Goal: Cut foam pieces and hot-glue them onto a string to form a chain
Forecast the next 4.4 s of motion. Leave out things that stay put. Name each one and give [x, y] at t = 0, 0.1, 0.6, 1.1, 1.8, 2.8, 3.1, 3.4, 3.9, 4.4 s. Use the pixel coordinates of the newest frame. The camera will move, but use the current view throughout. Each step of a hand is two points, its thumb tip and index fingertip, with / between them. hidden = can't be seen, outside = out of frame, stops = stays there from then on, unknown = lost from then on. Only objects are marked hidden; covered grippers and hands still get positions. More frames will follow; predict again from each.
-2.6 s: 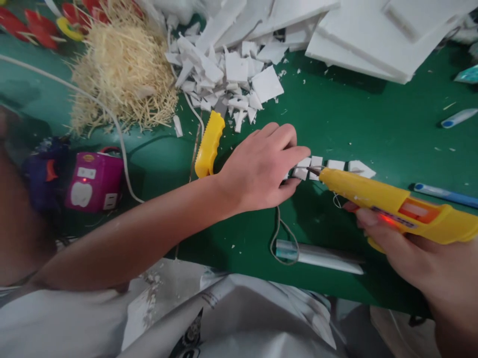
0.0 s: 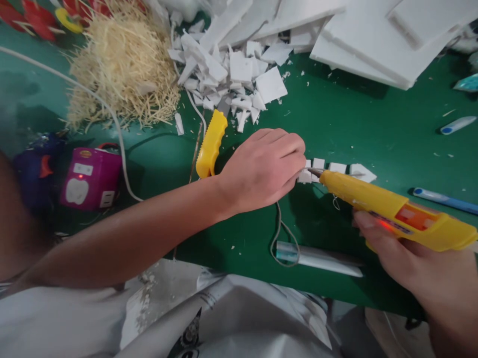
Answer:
yellow hot glue gun: [394, 210] [394, 210] [389, 209] [393, 210] [396, 211] [367, 209] [366, 209] [366, 209] [367, 209] [371, 210]
left hand: [298, 167]/[293, 173] [298, 167]/[293, 173] [298, 170]/[294, 172] [297, 172]/[323, 151] [280, 176]/[305, 144] [283, 179]/[305, 149] [281, 172]/[312, 148] [285, 167]/[313, 150] stops
right hand: [354, 216]/[361, 224] [353, 214]/[359, 221] [347, 215]/[352, 224] [353, 215]/[357, 222] [352, 218]/[357, 223] [333, 214]/[345, 231] [332, 214]/[342, 231] [333, 214]/[347, 231] [333, 215]/[347, 232] [337, 216]/[349, 230]

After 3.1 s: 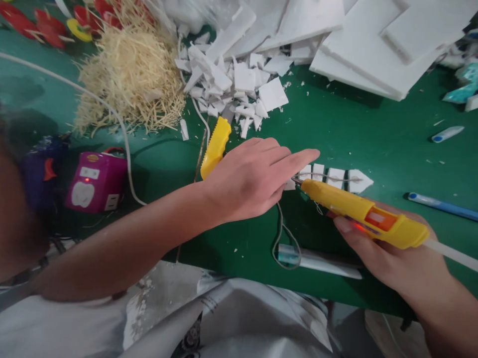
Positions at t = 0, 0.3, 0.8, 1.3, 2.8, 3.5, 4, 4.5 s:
yellow hot glue gun: [364, 213] [364, 213] [365, 213] [369, 214] [367, 216] [365, 214] [374, 216] [355, 218]
left hand: [284, 176]/[313, 154] [288, 173]/[314, 157] [288, 171]/[314, 154] [287, 169]/[313, 154] [288, 172]/[313, 157] [286, 181]/[312, 152] [282, 182]/[305, 150] [267, 184]/[291, 155]
right hand: [332, 217]/[342, 234] [333, 218]/[347, 234] [334, 218]/[347, 234] [337, 219]/[349, 232] [331, 219]/[350, 238] [331, 215]/[348, 233] [336, 218]/[353, 239] [324, 222]/[338, 233]

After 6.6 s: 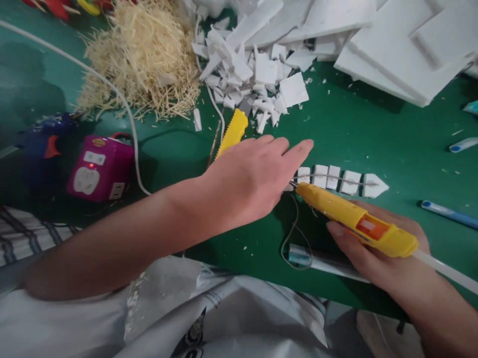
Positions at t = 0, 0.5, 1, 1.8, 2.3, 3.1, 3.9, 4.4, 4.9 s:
right hand: [329, 221]/[342, 234] [330, 220]/[346, 238] [329, 218]/[349, 239] [333, 220]/[345, 237] [330, 220]/[343, 236] [330, 216]/[334, 226] [329, 215]/[334, 223] [328, 217]/[337, 228] [329, 217]/[333, 223]

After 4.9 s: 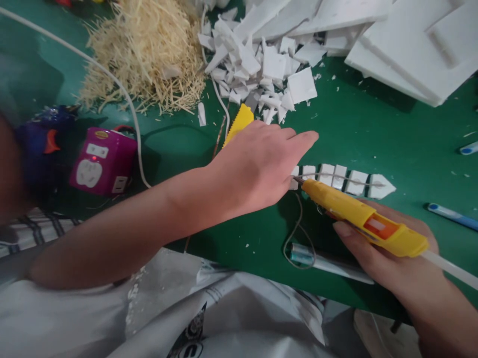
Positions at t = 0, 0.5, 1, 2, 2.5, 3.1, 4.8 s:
yellow hot glue gun: [364, 218] [367, 218] [393, 222] [404, 229] [406, 230] [404, 230] [434, 217]
left hand: [286, 172]/[308, 142] [285, 172]/[304, 142] [286, 170]/[307, 142] [290, 172]/[318, 143] [288, 171]/[318, 145] [288, 168]/[319, 142] [339, 224]/[341, 217]
right hand: [335, 216]/[338, 222] [335, 216]/[342, 226] [345, 224]/[359, 237] [352, 228]/[363, 232] [356, 229]/[364, 233] [354, 228]/[363, 232] [394, 224]/[384, 222]

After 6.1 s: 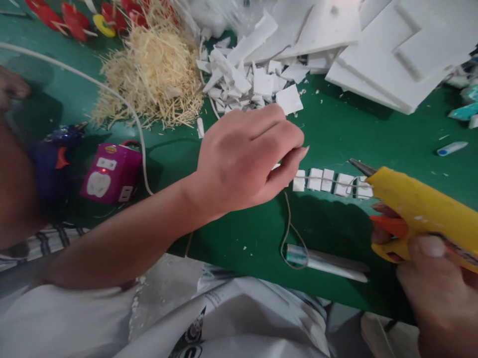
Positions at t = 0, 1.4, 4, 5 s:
yellow hot glue gun: [426, 217] [448, 229] outside outside
left hand: [300, 145]/[287, 153] [296, 151]/[285, 157] [308, 179]/[294, 181] [310, 192]/[270, 190]
right hand: [400, 231]/[383, 235] [396, 232]/[409, 237] [359, 273]/[369, 252] [385, 249]/[371, 253]

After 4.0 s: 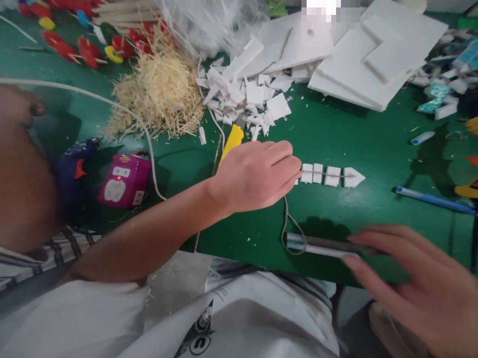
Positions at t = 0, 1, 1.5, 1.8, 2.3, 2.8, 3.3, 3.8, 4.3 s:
yellow utility knife: [234, 139] [234, 139] [236, 140] [248, 115] [362, 160] [375, 163] [364, 170] [337, 188] [351, 190]
chain of white foam pieces on string: [311, 174] [311, 174] [311, 174] [311, 174] [311, 174] [311, 174] [311, 174] [319, 171] [321, 172]
left hand: [296, 169]/[286, 173] [299, 180]/[266, 183] [233, 161]/[221, 151] [241, 137]/[233, 117] [359, 206]/[359, 190] [371, 207]/[347, 197] [349, 211]/[329, 202] [323, 204]/[330, 177] [331, 201]/[340, 182]
right hand: [350, 250]/[357, 232] [359, 218]/[356, 229] [400, 162]/[397, 162] [406, 160]/[402, 151] [371, 176]/[369, 169] [370, 181]/[367, 173] [361, 182]/[356, 173] [370, 177]/[360, 169] [374, 170]/[362, 166]

